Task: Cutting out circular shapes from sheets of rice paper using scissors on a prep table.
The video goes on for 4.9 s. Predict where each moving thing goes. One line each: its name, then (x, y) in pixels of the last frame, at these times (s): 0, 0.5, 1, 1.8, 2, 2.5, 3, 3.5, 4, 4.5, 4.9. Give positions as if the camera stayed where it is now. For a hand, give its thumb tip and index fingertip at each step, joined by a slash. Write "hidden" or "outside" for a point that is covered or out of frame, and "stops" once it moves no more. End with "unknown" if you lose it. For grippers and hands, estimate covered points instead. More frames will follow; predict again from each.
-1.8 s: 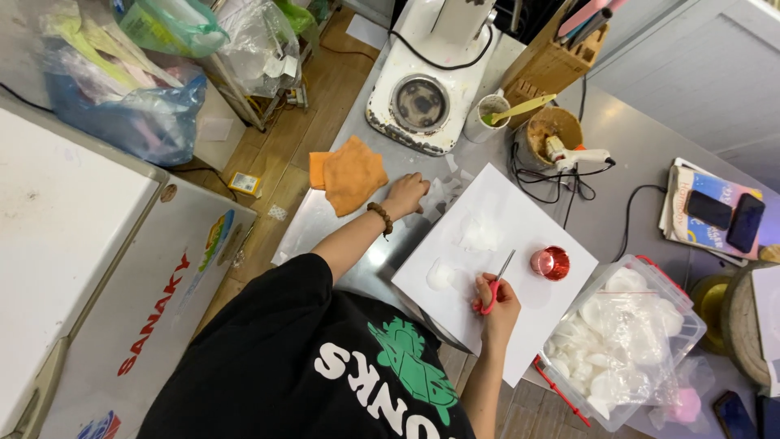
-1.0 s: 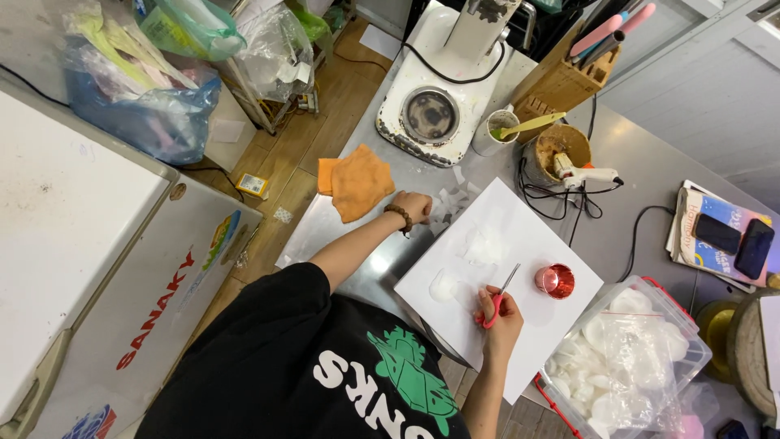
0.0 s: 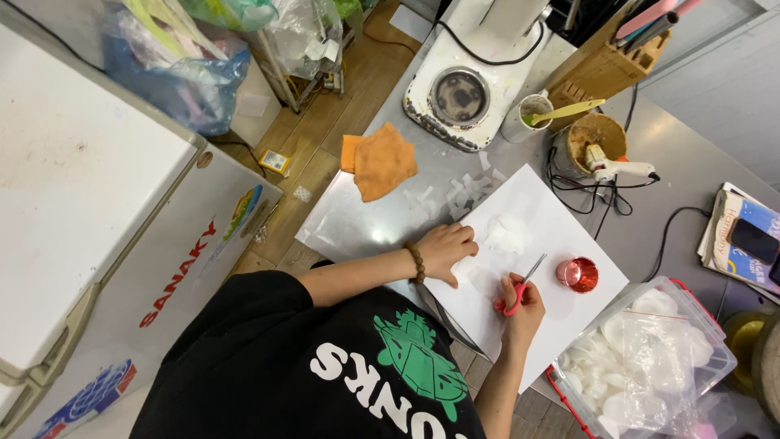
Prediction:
red-handled scissors: (522, 285) (500, 284) (513, 284) (517, 294) (507, 290) (507, 287) (496, 277) (520, 297) (479, 256) (502, 273) (501, 272)
translucent rice paper piece: hidden hidden hidden hidden hidden hidden hidden hidden (444, 240) (461, 271) (460, 273)
translucent rice paper piece: (462, 261) (460, 257) (459, 266) (457, 280) stops
left hand: (457, 285)/(470, 255) (452, 273)/(461, 249) (472, 277)/(473, 263) (413, 205)/(411, 195) (431, 222)/(428, 203) (432, 208)/(426, 197) (431, 196)/(426, 188) (413, 209)/(415, 191) (442, 232)/(435, 225) (460, 257)/(484, 227) (465, 258)/(486, 225)
right hand: (506, 280)/(511, 276) (481, 287)/(494, 280) (495, 286)/(500, 277) (499, 294)/(505, 287) (489, 289)/(496, 283) (487, 284)/(496, 278) (476, 270)/(489, 265) (499, 291)/(509, 286) (455, 257)/(468, 245) (472, 266)/(490, 264) (470, 262)/(490, 264)

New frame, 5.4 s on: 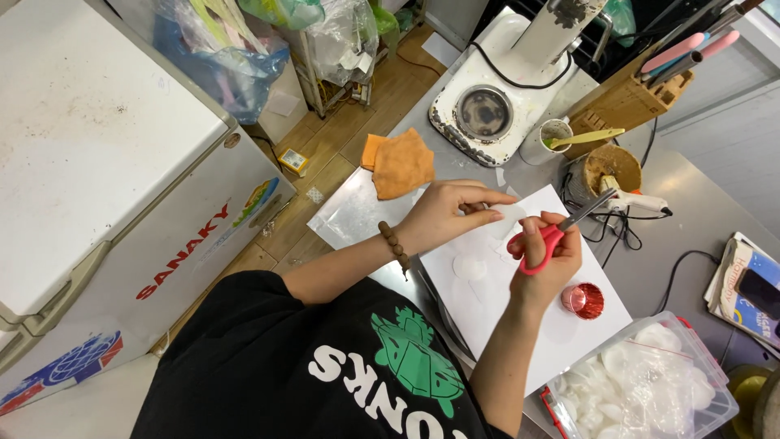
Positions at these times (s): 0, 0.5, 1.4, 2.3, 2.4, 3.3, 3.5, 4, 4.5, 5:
red-handled scissors: (556, 232) (558, 229) (543, 238) (523, 258) (511, 261) (505, 252) (505, 255) (498, 259) (528, 276) (512, 275)
translucent rice paper piece: (508, 216) (512, 222) (505, 244) (512, 202) (519, 200) (526, 215) (525, 228) hidden hidden hidden
left hand: (499, 218)/(512, 199) (504, 228)/(520, 206) (494, 243)/(508, 232) (497, 198)/(494, 200) (504, 195)/(501, 197) (514, 207)/(508, 208) (513, 221)/(509, 222) (506, 231)/(502, 235) (460, 185)/(457, 189) (437, 190)/(438, 187)
right hand: (529, 222)/(545, 218) (529, 220)/(545, 217) (516, 244)/(526, 232) (507, 268)/(511, 247) (492, 271)/(497, 248) (479, 258)/(490, 245) (485, 256)/(494, 244) (486, 255)/(484, 254) (517, 271)/(513, 268) (492, 273)/(498, 273)

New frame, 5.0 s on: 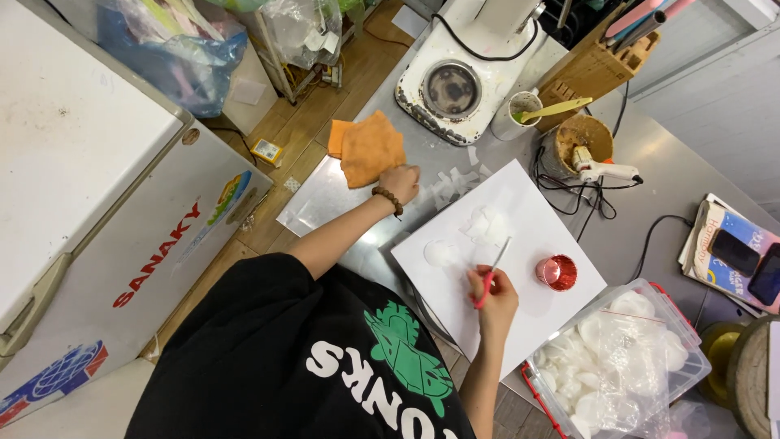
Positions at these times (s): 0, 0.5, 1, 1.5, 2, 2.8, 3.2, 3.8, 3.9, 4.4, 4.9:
red-handled scissors: (491, 273) (467, 249) (481, 249) (493, 255) (528, 274) (524, 265) (518, 263) (541, 262) (534, 259) (508, 255) (507, 255)
translucent rice paper piece: (440, 252) (444, 251) (448, 250) (469, 260) (475, 273) (476, 256) (473, 253) (492, 252) (486, 252) (468, 254) (475, 253)
left hand: (413, 185)/(414, 182) (431, 259)/(430, 238) (442, 247)/(449, 237) (454, 259)/(466, 248) (462, 265)/(476, 257) (465, 252)/(474, 239) (468, 249)/(471, 234) (462, 230)/(458, 221) (460, 232)/(454, 220) (445, 207)/(443, 203) (465, 249)/(473, 241)
right hand: (471, 272)/(478, 270) (445, 257)/(464, 254) (452, 248)/(470, 251) (465, 258)/(481, 252) (492, 282)/(510, 268) (487, 263)/(510, 255) (485, 257)/(506, 254) (508, 253)/(530, 253) (500, 253)/(522, 251) (480, 253)/(495, 248) (478, 255)/(495, 248)

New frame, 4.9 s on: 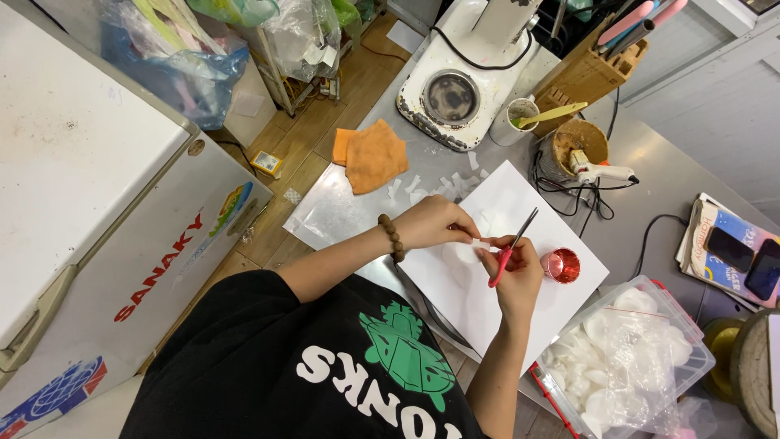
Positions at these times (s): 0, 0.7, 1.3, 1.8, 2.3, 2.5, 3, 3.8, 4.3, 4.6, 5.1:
red-handled scissors: (508, 249) (523, 249) (531, 248) (532, 248) (477, 238) (479, 237) (481, 237) (478, 241) (521, 278) (508, 270) (497, 263)
translucent rice paper piece: (478, 245) (491, 222) (491, 229) (490, 231) (507, 196) (507, 201) (507, 208) hidden hidden hidden hidden
left hand: (468, 243)/(475, 235) (481, 219)/(485, 211) (482, 225)/(487, 216) (479, 223)/(483, 216) (491, 197)/(495, 191) (492, 203)/(494, 196) (490, 209)/(494, 203) (479, 219)/(481, 217) (420, 186)/(422, 185) (453, 253)/(459, 235) (466, 243)/(476, 232)
right hand: (480, 250)/(497, 243) (498, 240)/(513, 239) (505, 235)/(522, 237) (507, 235)/(523, 237) (463, 243)/(468, 225) (462, 237)/(470, 225) (461, 236)/(471, 227) (467, 233)/(461, 244) (518, 263)/(507, 271) (499, 260)/(494, 268) (474, 261)/(481, 258)

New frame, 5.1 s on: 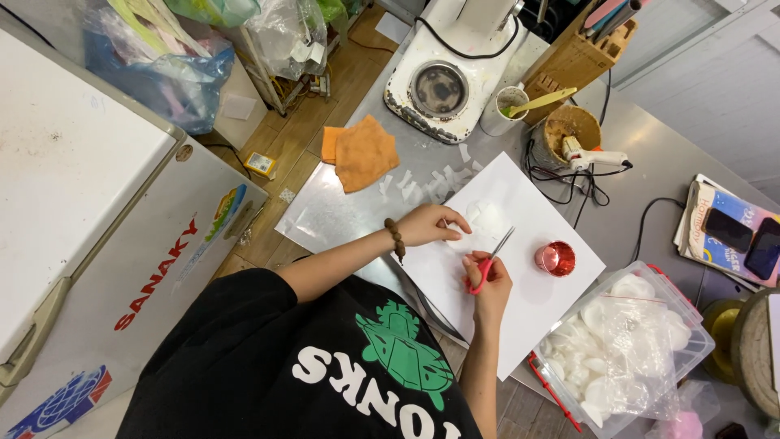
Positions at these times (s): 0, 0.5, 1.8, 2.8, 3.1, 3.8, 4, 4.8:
red-handled scissors: (490, 260) (502, 248) (513, 258) (517, 259) (527, 267) (530, 270) (531, 270) (475, 256)
translucent rice paper piece: (463, 245) (476, 240) (480, 238) (487, 239) (486, 240) (484, 242) (486, 240) (489, 201)
left hand: (458, 241)/(468, 230) (467, 234)/(471, 229) (472, 238)/(479, 225) (475, 239)/(479, 231) (472, 251)/(473, 249) (467, 236)/(478, 222) (475, 243)/(477, 239) (480, 207)/(479, 207)
right hand: (467, 259)/(474, 255) (480, 240)/(483, 242) (483, 253)/(496, 252) (495, 252)/(503, 252) (494, 257)/(511, 261) (494, 255)/(515, 263) (495, 254)/(515, 261) (452, 264)/(461, 244)

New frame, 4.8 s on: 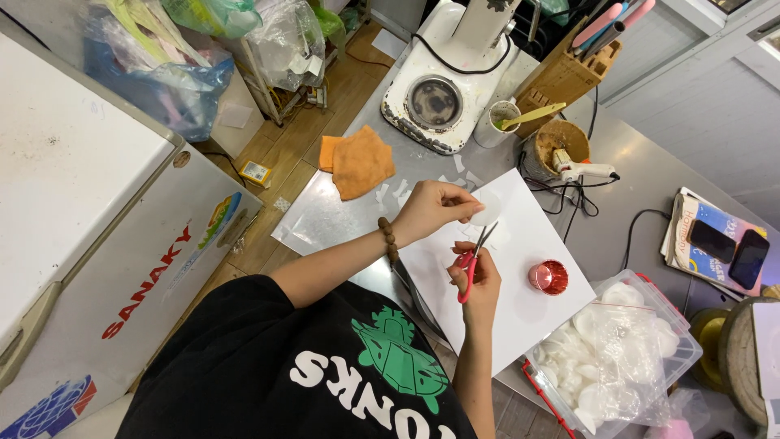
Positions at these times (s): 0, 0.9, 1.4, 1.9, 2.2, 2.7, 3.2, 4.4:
red-handled scissors: (473, 257) (474, 254) (472, 247) (490, 256) (472, 263) (468, 249) (502, 252) (467, 253)
translucent rice paper piece: (486, 204) (493, 225) hidden hidden hidden hidden hidden hidden
translucent rice paper piece: hidden hidden hidden hidden hidden (445, 262) (455, 245) (486, 232)
left hand: (478, 208)/(477, 209) (488, 221)/(481, 226) (482, 224)/(473, 227) (470, 194)/(462, 199) (398, 216)/(390, 211) (428, 234)/(426, 220) (452, 243)/(445, 239) (475, 229)/(471, 230)
right hand: (451, 264)/(459, 246) (453, 255)/(460, 243) (464, 242)/(458, 242) (472, 249)/(477, 251) (451, 270)/(477, 267) (444, 257)/(458, 257) (479, 242)/(485, 248) (453, 252)/(455, 244)

